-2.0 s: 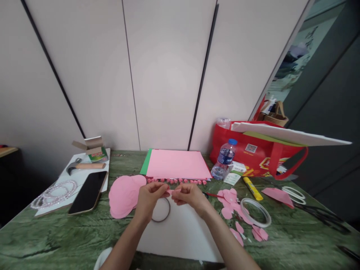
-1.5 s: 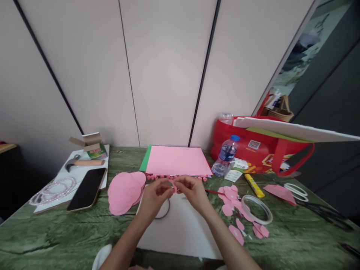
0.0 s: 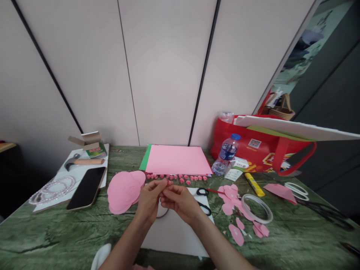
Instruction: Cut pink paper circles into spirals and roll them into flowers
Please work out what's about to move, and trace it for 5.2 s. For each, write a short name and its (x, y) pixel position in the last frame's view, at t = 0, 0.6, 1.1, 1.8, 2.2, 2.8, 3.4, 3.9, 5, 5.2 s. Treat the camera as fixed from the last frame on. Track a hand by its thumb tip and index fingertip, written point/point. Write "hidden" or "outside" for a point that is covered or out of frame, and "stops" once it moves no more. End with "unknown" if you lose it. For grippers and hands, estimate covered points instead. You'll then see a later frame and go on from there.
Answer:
small rolled pink paper flower: (168, 184) (169, 185) (169, 184) (170, 183) (171, 184) (170, 183) (171, 183) (157, 179) (151, 173) (148, 172)
thin tape roll: (159, 205) (159, 205) (159, 205) (159, 205) (159, 205) (159, 205) (159, 205) (158, 204) (161, 194) (160, 192)
left hand: (167, 181)/(167, 184) (168, 183)/(167, 179) (169, 183)/(168, 180) (170, 186)/(174, 182) (172, 187)/(174, 181) (173, 186)/(171, 177) (170, 187)/(173, 180) (160, 181)/(161, 176) (154, 174)/(152, 169) (150, 174)/(147, 168)
right hand: (165, 191)/(163, 193) (171, 182)/(171, 186) (169, 183)/(169, 182) (172, 186)/(169, 186) (173, 185)/(172, 187) (172, 186)/(170, 187) (172, 187)/(170, 188) (171, 205)/(165, 201) (207, 204)/(196, 193) (208, 204)/(197, 194)

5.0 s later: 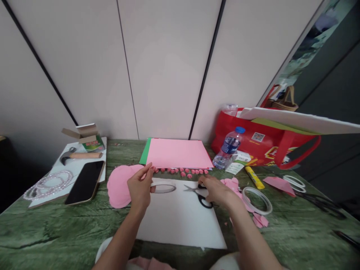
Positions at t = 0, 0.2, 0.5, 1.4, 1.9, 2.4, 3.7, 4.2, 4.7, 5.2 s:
small rolled pink paper flower: (152, 167) (149, 166) (130, 163) (126, 164) (126, 164) (133, 164) (134, 164) (137, 163) (155, 174) (172, 184)
thin tape roll: (163, 188) (162, 187) (148, 177) (144, 174) (145, 174) (150, 174) (153, 175) (155, 175) (163, 200) (164, 211)
small black-handled scissors: (199, 193) (198, 193) (190, 186) (166, 188) (171, 188) (169, 188) (171, 189) (181, 188) (200, 194) (201, 195)
left hand: (156, 169)/(153, 164) (152, 168)/(148, 162) (134, 165)/(129, 160) (127, 166)/(122, 159) (127, 166)/(123, 160) (134, 167)/(130, 161) (136, 167)/(131, 160) (137, 166)/(132, 159) (169, 181)/(176, 175) (173, 185)/(178, 182)
right hand: (208, 197)/(198, 187) (209, 197)/(198, 188) (198, 189)/(189, 180) (165, 196)/(162, 177) (166, 195)/(168, 177) (161, 201)/(163, 184) (162, 201)/(163, 184) (173, 191)/(174, 183) (205, 190)/(196, 190) (194, 187)/(191, 188)

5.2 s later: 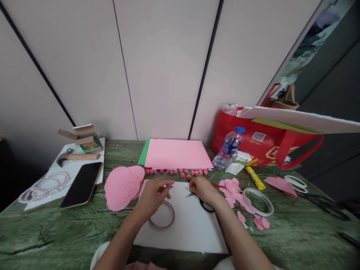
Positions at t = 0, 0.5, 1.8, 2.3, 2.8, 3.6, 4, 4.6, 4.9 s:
small rolled pink paper flower: (170, 185) (169, 180) (171, 183) (170, 180) (170, 179) (175, 182) (175, 183) (170, 177) (169, 178)
left hand: (171, 186)/(177, 184) (169, 181)/(173, 174) (171, 184)/(175, 179) (171, 180)/(172, 176) (170, 181)/(173, 175) (170, 187)/(178, 178) (169, 188)/(179, 179) (171, 180)/(171, 172) (170, 180)/(170, 173)
right hand: (193, 189)/(191, 190) (192, 190)/(191, 191) (175, 184)/(177, 190) (173, 181)/(175, 185) (175, 178)/(176, 183) (174, 178)/(174, 182) (175, 178)/(173, 180) stops

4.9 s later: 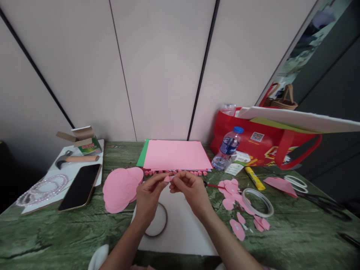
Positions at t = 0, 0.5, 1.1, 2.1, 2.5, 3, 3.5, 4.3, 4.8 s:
left hand: (168, 182)/(168, 175) (167, 181)/(168, 175) (169, 183)/(172, 181) (166, 180)/(167, 174) (168, 182)/(170, 178) (170, 183)/(172, 180) (172, 186)/(175, 185) (171, 186)/(175, 182) (172, 185)/(173, 183)
right hand: (173, 178)/(174, 181) (176, 180)/(171, 179) (174, 182)/(173, 185) (218, 170)/(219, 170) (183, 181)/(179, 176) (178, 183)/(170, 184) (178, 184)/(171, 183) (175, 187)/(168, 184) (172, 190)/(166, 186)

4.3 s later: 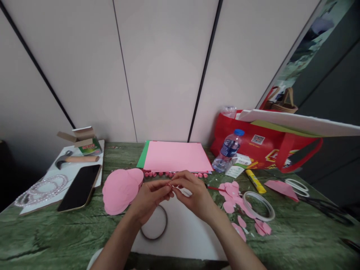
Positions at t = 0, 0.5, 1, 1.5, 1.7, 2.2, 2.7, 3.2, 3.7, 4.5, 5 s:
small rolled pink paper flower: (172, 185) (171, 186) (173, 183) (174, 185) (202, 169) (210, 175) (209, 175) hidden hidden hidden hidden
thin tape roll: (154, 222) (154, 222) (154, 222) (154, 222) (154, 222) (154, 222) (154, 222) (154, 222) (166, 219) stops
left hand: (172, 188)/(176, 184) (173, 186)/(173, 185) (172, 183)/(173, 181) (174, 185)/(174, 183) (172, 184)/(170, 182) (170, 188)/(170, 185) (169, 188)/(168, 184) (152, 196)/(151, 194) (155, 203)/(158, 200) (125, 187)/(123, 178) (123, 186)/(121, 186)
right hand: (176, 189)/(169, 186) (173, 192)/(167, 188) (174, 186)/(171, 183) (174, 187)/(172, 182) (200, 173)/(201, 170) (210, 177)/(209, 175) (216, 178)/(211, 173) (197, 190)/(195, 187) (207, 206)/(199, 194) (200, 207)/(195, 194) (199, 206)/(194, 194)

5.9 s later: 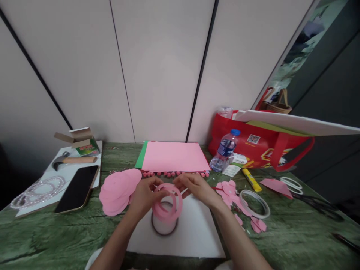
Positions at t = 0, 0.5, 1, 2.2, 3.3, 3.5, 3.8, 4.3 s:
pink paper circle cut into a spiral: (168, 202) (165, 200) (167, 197) (165, 196) (167, 192) stops
left hand: (169, 192)/(165, 189) (170, 186)/(168, 190) (167, 181)/(165, 187) stops
right hand: (178, 179)/(174, 186) (170, 189)/(172, 192) (175, 179)/(168, 185) (172, 182)/(168, 182) stops

